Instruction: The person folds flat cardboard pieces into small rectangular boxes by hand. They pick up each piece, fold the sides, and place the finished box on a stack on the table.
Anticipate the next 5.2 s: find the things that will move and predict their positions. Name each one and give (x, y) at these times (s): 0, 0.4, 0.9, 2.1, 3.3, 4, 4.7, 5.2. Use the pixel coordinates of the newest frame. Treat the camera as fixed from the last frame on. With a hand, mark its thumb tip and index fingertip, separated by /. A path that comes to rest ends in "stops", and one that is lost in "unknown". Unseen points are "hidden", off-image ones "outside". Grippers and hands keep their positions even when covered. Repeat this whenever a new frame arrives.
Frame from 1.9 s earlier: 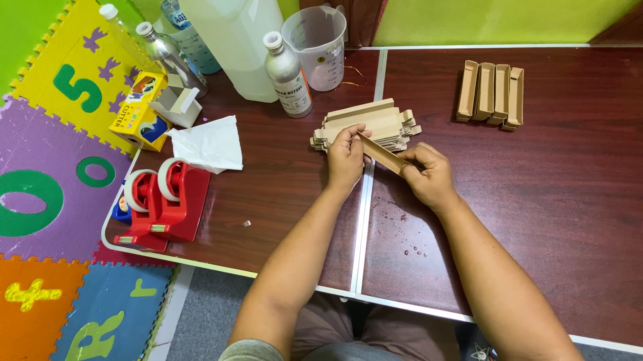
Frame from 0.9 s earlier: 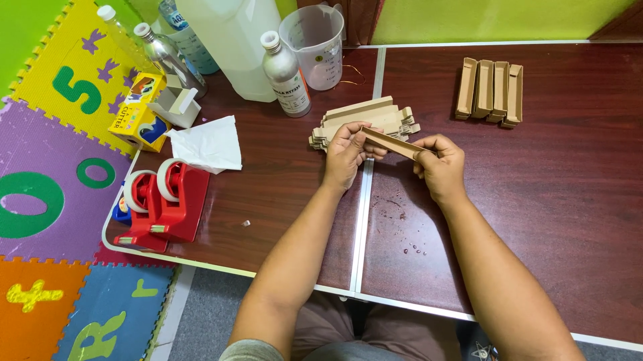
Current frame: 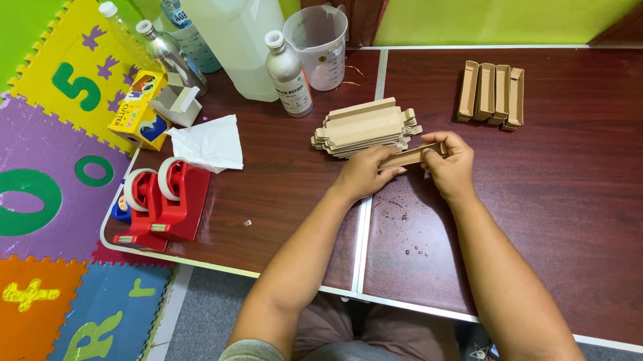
folded brown cardboard box: (412, 156) (411, 151) (407, 148) (411, 149) (404, 155) (402, 154) (397, 157) (402, 160)
left hand: (400, 171)/(401, 153) (400, 164)/(400, 148) (397, 162)/(398, 145) (399, 165)/(398, 150) (395, 170)/(408, 144) (397, 166)/(408, 141) (394, 168)/(406, 143) (393, 172)/(409, 148)
right hand: (425, 152)/(425, 138) (427, 145)/(445, 125) (424, 144)/(443, 131) (445, 131)/(436, 125) (456, 132)/(427, 127) (437, 138)/(428, 123) (425, 142)/(425, 128) (426, 144)/(423, 132)

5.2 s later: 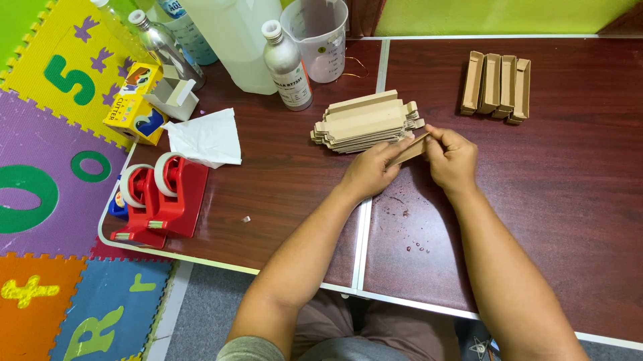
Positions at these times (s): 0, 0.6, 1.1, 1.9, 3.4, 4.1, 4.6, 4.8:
folded brown cardboard box: (405, 153) (405, 145) (404, 146) (399, 152) (392, 177) (417, 153) (413, 143) (413, 143)
left hand: (396, 166)/(411, 141) (403, 163)/(407, 130) (403, 149)/(413, 123) (400, 147)/(406, 128) (409, 157)/(416, 150) (410, 174)/(414, 148) (404, 158)/(400, 142) (404, 159)/(400, 140)
right hand: (429, 137)/(426, 124) (421, 139)/(429, 118) (416, 140)/(423, 123) (418, 139)/(420, 133) (418, 138)/(408, 136) (454, 129)/(439, 128) (450, 125)/(446, 121) (451, 125)/(447, 120)

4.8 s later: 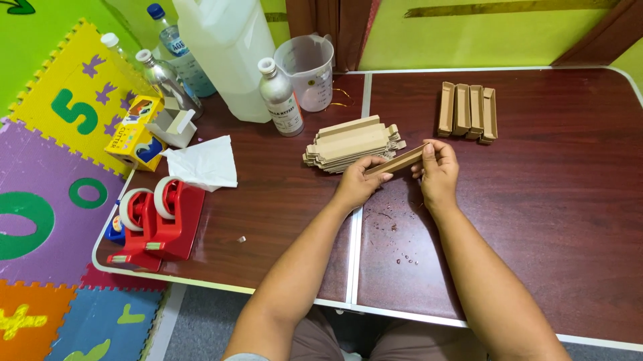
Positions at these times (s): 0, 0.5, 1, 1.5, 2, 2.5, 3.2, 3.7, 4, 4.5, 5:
folded brown cardboard box: (398, 162) (399, 154) (392, 148) (386, 149) (389, 151) (391, 154) (392, 157) (385, 160) stops
left hand: (391, 177)/(386, 160) (382, 169)/(375, 152) (368, 156)/(365, 146) (349, 144)/(355, 131) (353, 146)/(360, 135) (357, 148)/(362, 141) (359, 149)/(365, 142) (353, 153)/(358, 149) (348, 155)/(354, 150) (348, 153)/(354, 149) (351, 158)/(355, 150)
right hand: (431, 145)/(427, 141) (435, 142)/(430, 139) (430, 143)/(425, 137) (409, 156)/(416, 144) (405, 159)/(413, 148) (405, 163)/(413, 152) (412, 169)/(416, 153) (409, 170)/(419, 155) (404, 169)/(410, 160) (404, 167)/(409, 155) (406, 172)/(406, 162)

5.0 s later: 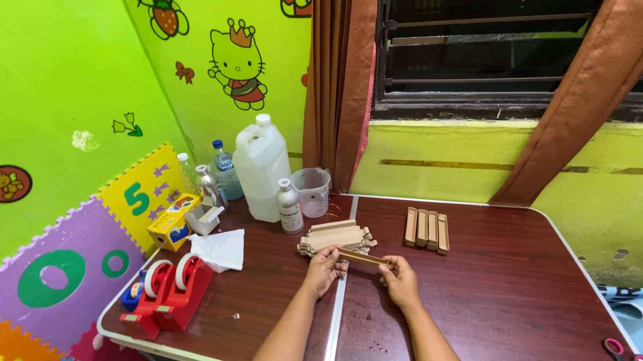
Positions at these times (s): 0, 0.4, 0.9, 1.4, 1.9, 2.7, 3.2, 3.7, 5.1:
folded brown cardboard box: (363, 258) (365, 257) (361, 257) (426, 230) (438, 222) (430, 222) (415, 220) stops
left hand: (338, 251)/(343, 246) (341, 253)/(345, 248) (337, 249)/(340, 244) (340, 248)/(344, 245) (341, 248)/(345, 246) (342, 249)/(346, 246) (345, 251)/(348, 248) (345, 253)/(348, 250) (327, 247)/(324, 240)
right hand: (381, 267)/(382, 259) (384, 267)/(386, 253) (381, 269)/(385, 259) (426, 249)/(437, 250) (435, 236)/(447, 238) (426, 234)/(438, 236) (406, 235)/(418, 235) (401, 235)/(414, 234) (407, 241)/(417, 241)

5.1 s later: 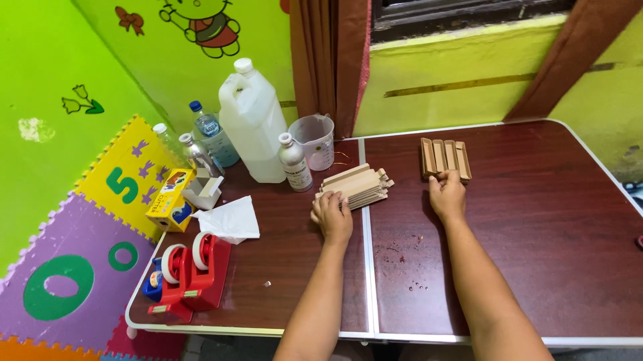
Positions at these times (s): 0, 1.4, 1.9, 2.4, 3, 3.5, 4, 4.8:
die-cut brown cardboard blank: (352, 183) (349, 182) (348, 182) (343, 178) (350, 174) (400, 222) (399, 212) (389, 222)
left hand: (346, 201)/(341, 195) (332, 195)/(332, 197) (335, 194)/(335, 198) (336, 198)/(335, 196) (335, 198)/(336, 192) (374, 218)/(379, 218) (392, 216)/(388, 204) (393, 216)/(388, 211)
right hand: (430, 180)/(441, 177) (428, 199)/(433, 195) (422, 200)/(425, 197) (419, 203)/(422, 199) (420, 200)/(423, 198) (408, 213)/(406, 200) (407, 205)/(411, 200) (393, 214)/(396, 214)

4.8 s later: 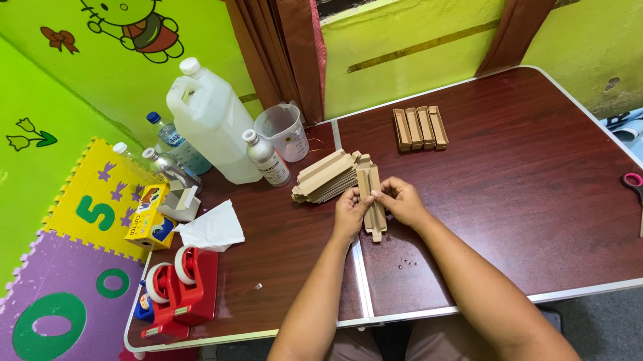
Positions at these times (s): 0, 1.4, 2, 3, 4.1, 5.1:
die-cut brown cardboard blank: (372, 201) (362, 196) (361, 207) stops
left hand: (374, 194)/(369, 189) (367, 190)/(364, 195) (345, 187)/(352, 193) (338, 189)/(335, 185) (342, 187)/(338, 183) (348, 190)/(347, 182)
right hand: (374, 192)/(378, 191) (372, 208)/(369, 201) (369, 214)/(366, 210) (367, 213)/(353, 193) stops

